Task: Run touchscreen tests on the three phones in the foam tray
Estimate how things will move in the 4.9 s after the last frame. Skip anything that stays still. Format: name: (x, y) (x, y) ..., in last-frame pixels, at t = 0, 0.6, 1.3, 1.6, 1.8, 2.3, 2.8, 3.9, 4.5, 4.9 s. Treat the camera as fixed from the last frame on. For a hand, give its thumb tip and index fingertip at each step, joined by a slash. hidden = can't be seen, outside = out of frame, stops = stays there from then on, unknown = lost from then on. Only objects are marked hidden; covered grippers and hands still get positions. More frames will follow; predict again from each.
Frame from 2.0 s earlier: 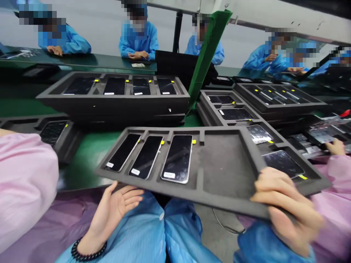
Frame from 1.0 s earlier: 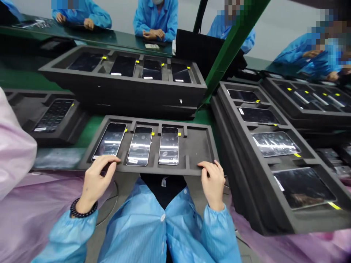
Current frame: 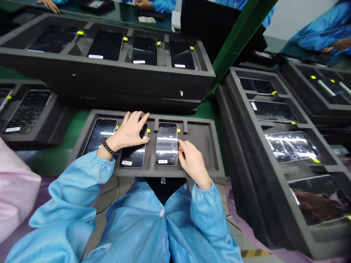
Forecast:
left hand: (149, 136)/(148, 114) (142, 146)/(138, 126) (131, 167)/(139, 153) (119, 171)/(134, 171) (123, 150)/(137, 144) (130, 152)/(139, 138) (101, 156)/(85, 140) (121, 149)/(93, 133) stops
right hand: (182, 150)/(174, 139) (187, 164)/(181, 149) (179, 170)/(175, 156) (185, 169)/(185, 181) (180, 153)/(176, 153) (183, 151)/(181, 138) (189, 173)/(190, 157) (186, 155)/(181, 154) (170, 159)/(166, 149) (186, 150)/(181, 147)

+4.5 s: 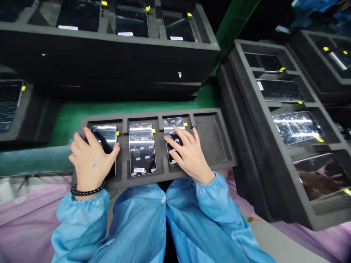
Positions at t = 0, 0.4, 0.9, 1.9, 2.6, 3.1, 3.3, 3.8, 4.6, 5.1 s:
smartphone with yellow tab: (105, 146) (105, 146) (105, 146) (105, 146) (105, 146) (105, 146) (105, 146) (105, 146) (105, 146) (101, 153)
left hand: (119, 143)/(86, 128) (118, 142)/(86, 128) (119, 143)/(85, 128) (118, 143)/(86, 125) (88, 142)/(66, 124) (89, 149)/(97, 136) (95, 148)/(103, 137) (93, 148)/(102, 132) (86, 145)/(93, 129) (85, 146)/(83, 140)
right hand: (171, 148)/(167, 138) (188, 139)/(182, 135) (192, 141)/(183, 140) (201, 149)/(190, 145) (198, 149)/(187, 145) (194, 148)/(185, 146) (194, 148)/(185, 146) (155, 139)/(152, 137) (133, 135)/(132, 123) (211, 138)/(214, 123)

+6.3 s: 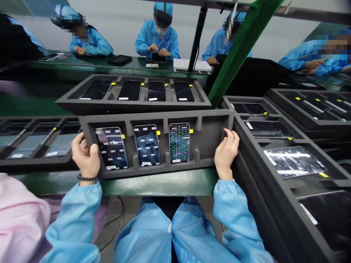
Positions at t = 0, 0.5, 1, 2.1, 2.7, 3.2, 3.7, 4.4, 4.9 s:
smartphone with yellow tab: (112, 148) (114, 144) (113, 146) (110, 147) (140, 136) (153, 144) (153, 148) stops
smartphone with yellow tab: (147, 145) (147, 143) (146, 145) (148, 144) (182, 134) (183, 143) (182, 148) stops
smartphone with yellow tab: (179, 142) (180, 145) (218, 138) (208, 142) stops
left hand: (95, 143)/(82, 134) (98, 139)/(88, 130) (105, 147)/(90, 131) (102, 135)/(101, 124) (136, 134)/(124, 113) (144, 143)/(141, 126) (144, 142)/(145, 127) (146, 145)/(147, 131) (147, 145)/(150, 131)
right hand: (228, 139)/(224, 129) (186, 143)/(183, 145) (228, 137)/(222, 140) (166, 147)/(161, 138) (189, 132)/(187, 133) (199, 143)/(195, 131) (186, 138)/(187, 124) (176, 142)/(174, 132) (187, 142)/(185, 133)

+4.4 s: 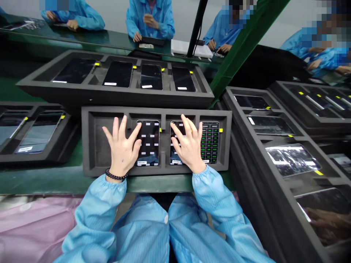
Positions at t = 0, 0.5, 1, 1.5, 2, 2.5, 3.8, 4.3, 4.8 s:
left hand: (139, 140)/(141, 124) (141, 140)/(144, 125) (155, 140)/(157, 123) (142, 153)/(144, 136) (148, 154)/(151, 136) (139, 164)/(141, 146) (137, 172)/(142, 155) (148, 170)/(152, 153) (148, 170)/(153, 154)
right hand: (174, 137)/(171, 125) (186, 137)/(184, 127) (186, 137)/(187, 124) (185, 147)/(182, 137) (187, 153)/(183, 144) (183, 156)/(179, 147) (190, 162)/(184, 155) (178, 159)/(175, 149) (190, 168)/(183, 162)

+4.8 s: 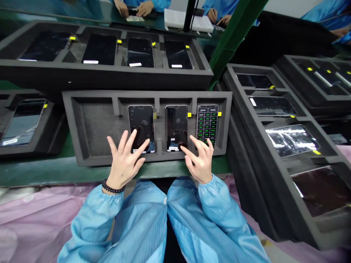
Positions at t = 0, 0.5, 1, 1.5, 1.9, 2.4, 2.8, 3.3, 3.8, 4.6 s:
left hand: (144, 157)/(148, 141) (131, 170)/(137, 154) (137, 172)/(146, 154) (134, 173)/(143, 151) (130, 175)/(137, 156) (138, 172)/(145, 152) (125, 170)/(132, 148) (120, 158)/(123, 142) (144, 123)/(148, 108) (136, 115)/(140, 103)
right hand: (187, 154)/(180, 148) (173, 156)/(168, 149) (181, 155)/(176, 153) (191, 154)/(185, 152) (163, 162)/(158, 157) (171, 158)/(165, 155) (180, 156)/(172, 152) (190, 151)/(180, 148) (173, 118)/(169, 109) (191, 118)/(184, 106)

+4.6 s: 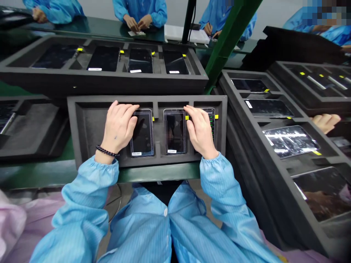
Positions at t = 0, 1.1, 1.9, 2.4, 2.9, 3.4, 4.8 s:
left hand: (135, 117)/(139, 106) (145, 127)/(152, 115) (130, 129)/(135, 116) (128, 129)/(131, 115) (125, 131)/(125, 111) (110, 132)/(110, 112) (124, 132)/(130, 116)
right hand: (188, 120)/(182, 108) (167, 121)/(164, 115) (183, 121)/(180, 115) (186, 121)/(182, 115) (185, 121)/(182, 115) (164, 122)/(161, 116) (182, 122)/(178, 115)

